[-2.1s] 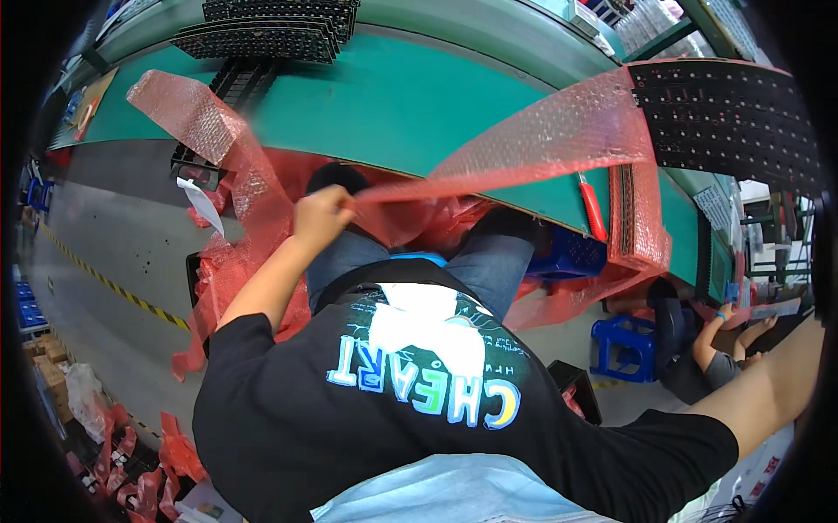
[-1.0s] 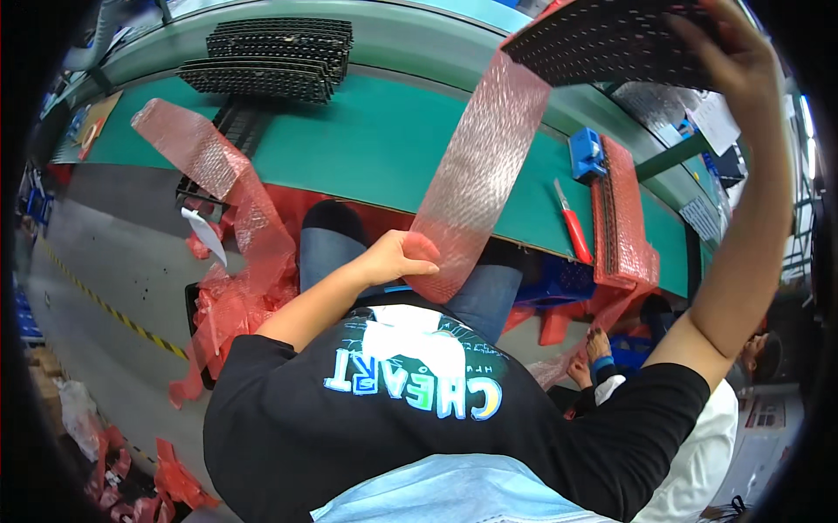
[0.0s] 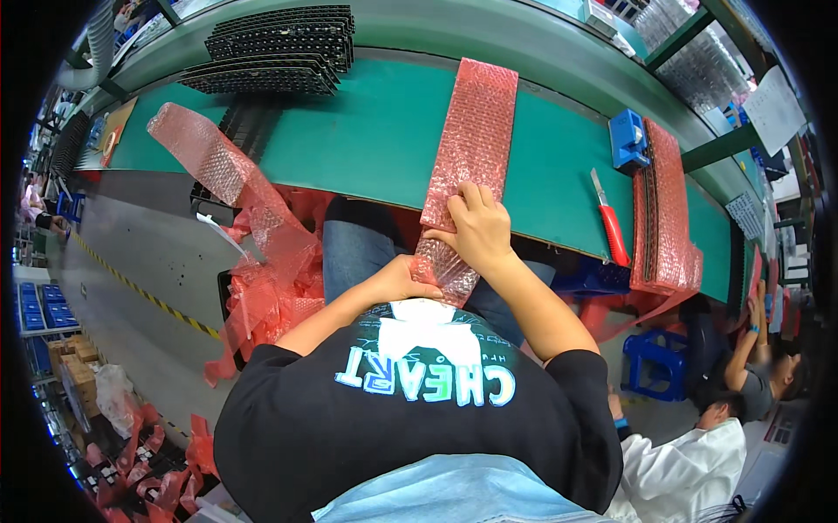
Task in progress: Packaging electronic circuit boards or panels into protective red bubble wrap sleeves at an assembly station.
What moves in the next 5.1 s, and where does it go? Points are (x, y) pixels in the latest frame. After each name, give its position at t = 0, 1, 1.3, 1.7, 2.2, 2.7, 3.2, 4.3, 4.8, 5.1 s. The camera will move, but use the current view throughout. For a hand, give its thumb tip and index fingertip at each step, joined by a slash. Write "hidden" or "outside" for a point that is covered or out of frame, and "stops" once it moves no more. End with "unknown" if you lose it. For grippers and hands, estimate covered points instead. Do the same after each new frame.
red bubble wrap strip wound around boards: (473, 150) (467, 154) (465, 149) (464, 149) (464, 149) (461, 152) (436, 159) (448, 252) stops
black keyboard circuit board: hidden hidden (253, 80) (238, 73) (460, 119) (541, 141) (484, 147) (529, 148) (471, 121) (481, 143)
left hand: (437, 295)/(433, 288) (397, 224)/(385, 230) (283, 79)/(291, 96) (296, 62)/(275, 78) (463, 252)/(433, 164) (419, 222)/(419, 202) (421, 229)/(425, 214) (466, 216)/(456, 183) (410, 172)/(408, 140) (402, 192)/(413, 179)
right hand: (432, 231)/(454, 208) (490, 237)/(499, 252) (470, 246)/(480, 257) (479, 259)/(487, 269) (489, 185)/(490, 158) (577, 137)/(572, 129) (524, 151)/(517, 141) (567, 154)/(567, 144) (530, 134)/(551, 118) (513, 124)/(519, 114)

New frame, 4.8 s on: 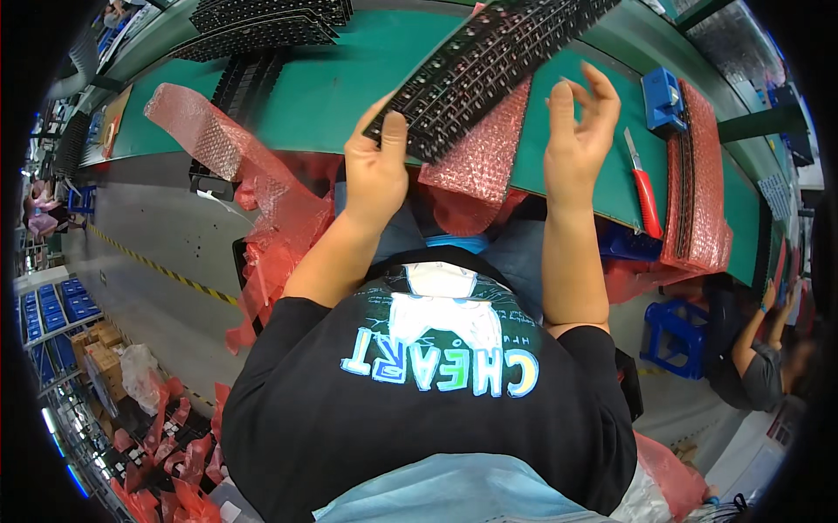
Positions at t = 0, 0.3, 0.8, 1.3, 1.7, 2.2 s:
black keyboard circuit board: (487, 68) (500, 93) (488, 97) stops
left hand: (417, 127)/(414, 92) (411, 150)/(424, 135) (439, 193)/(433, 161) (443, 196)/(438, 173) stops
right hand: (558, 85)/(581, 68) (537, 73)/(543, 63) (514, 77)/(525, 67) (510, 89)/(544, 85) (507, 91)/(541, 91) (520, 69)/(548, 75)

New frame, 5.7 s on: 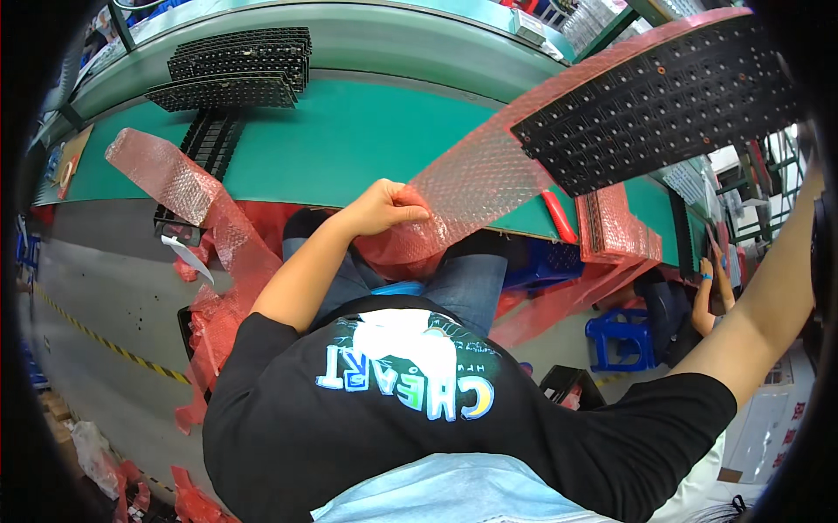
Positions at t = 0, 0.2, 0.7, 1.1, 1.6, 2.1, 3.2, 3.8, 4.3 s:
red bubble wrap strip wound around boards: (478, 180) (474, 184) (481, 179) (464, 162) (436, 142) (434, 155) (436, 157) (440, 149) (417, 238)
black keyboard circuit board: hidden (650, 101) (639, 71) (525, 32) hidden hidden hidden hidden hidden
black keyboard circuit board: hidden hidden hidden hidden hidden hidden (222, 94) (241, 118) (384, 160)
left hand: (423, 217)/(425, 214) (425, 216)/(426, 214) (423, 251)/(425, 247) (425, 267)/(429, 250) (399, 276)/(400, 262) (388, 288)/(389, 276) (256, 74)/(256, 91) (328, 193)/(267, 151) (418, 280)/(393, 180)

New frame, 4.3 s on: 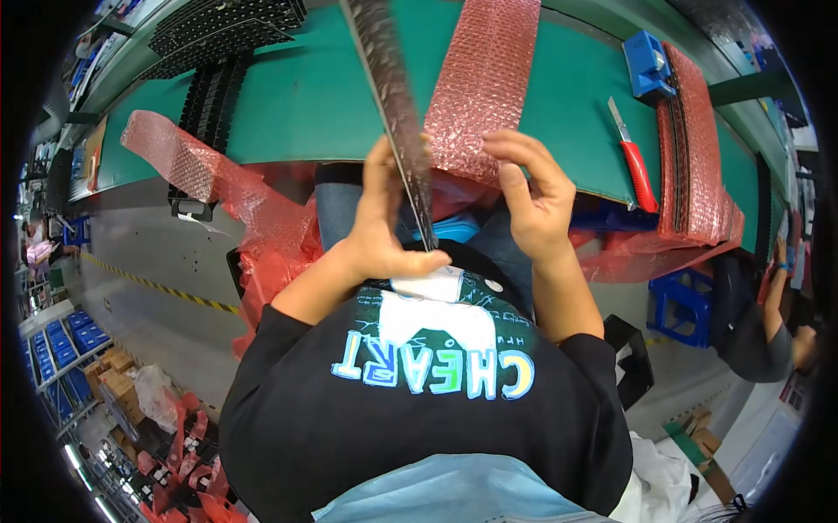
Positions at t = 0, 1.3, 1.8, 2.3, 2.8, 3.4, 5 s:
black keyboard circuit board: (393, 105) (480, 76) (484, 81) (482, 80) (479, 79) (492, 82) hidden
left hand: (444, 259)/(408, 131) (434, 162)/(436, 135) (432, 165)/(436, 138) (442, 180)/(442, 144) (442, 180)/(441, 148) (450, 179)/(448, 148) (410, 205)/(415, 196)
right hand: (492, 170)/(499, 140) (495, 95)/(524, 75) (494, 99)/(528, 80) (501, 104)/(523, 87) (526, 47)/(537, 48) outside/(527, 0) unknown

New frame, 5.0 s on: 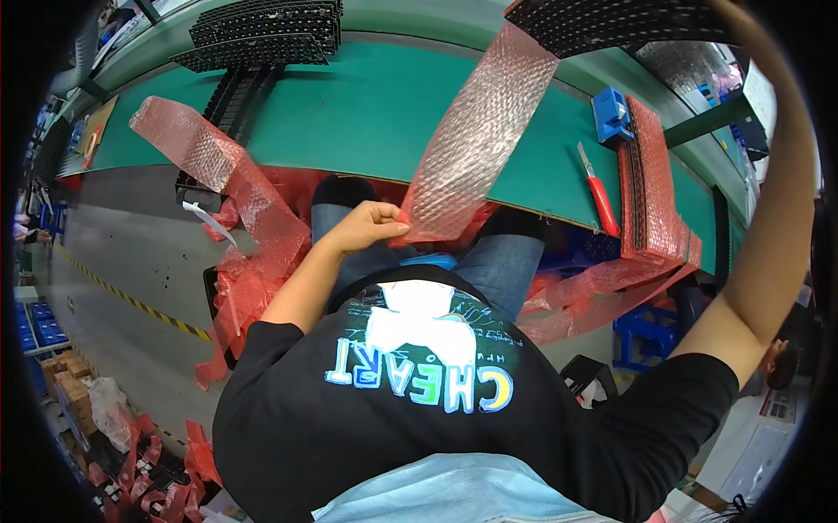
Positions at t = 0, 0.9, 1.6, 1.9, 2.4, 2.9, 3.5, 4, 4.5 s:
red bubble wrap strip wound around boards: (478, 137) (479, 117) (474, 115) (482, 99) (477, 107) (404, 127) (424, 208) (437, 207) (427, 216)
left hand: (406, 228)/(409, 221) (421, 220)/(417, 218) (416, 214)/(422, 222) (407, 205)/(414, 210) (404, 85)/(447, 109) (390, 105)/(400, 89) (378, 217)/(396, 189) (391, 214)/(403, 193) (392, 213)/(405, 196)

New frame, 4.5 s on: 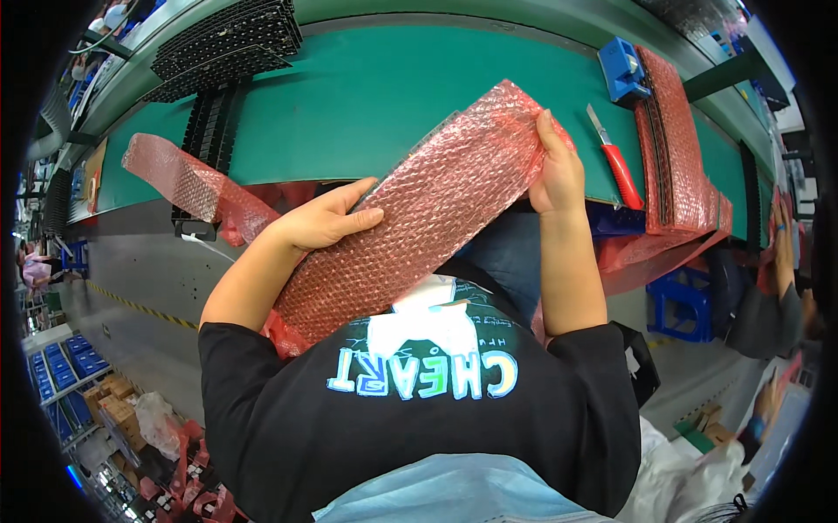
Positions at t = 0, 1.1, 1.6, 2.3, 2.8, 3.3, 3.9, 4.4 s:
red bubble wrap strip wound around boards: (419, 216) (404, 216) (396, 208) (388, 208) (397, 202) (408, 115) (454, 70) (447, 69)
left hand: (382, 216)/(398, 191) (374, 208)/(396, 179) (363, 199)/(382, 169) (359, 206)/(375, 171) (363, 202)/(380, 165) (374, 90)/(387, 64) outside outside
right hand: (546, 114)/(525, 112) (519, 135)/(492, 143) (508, 171)/(476, 142) (507, 172)/(508, 148) (462, 167)/(458, 153) (437, 121)/(441, 97) (489, 114)/(469, 101) (482, 155)/(470, 135)

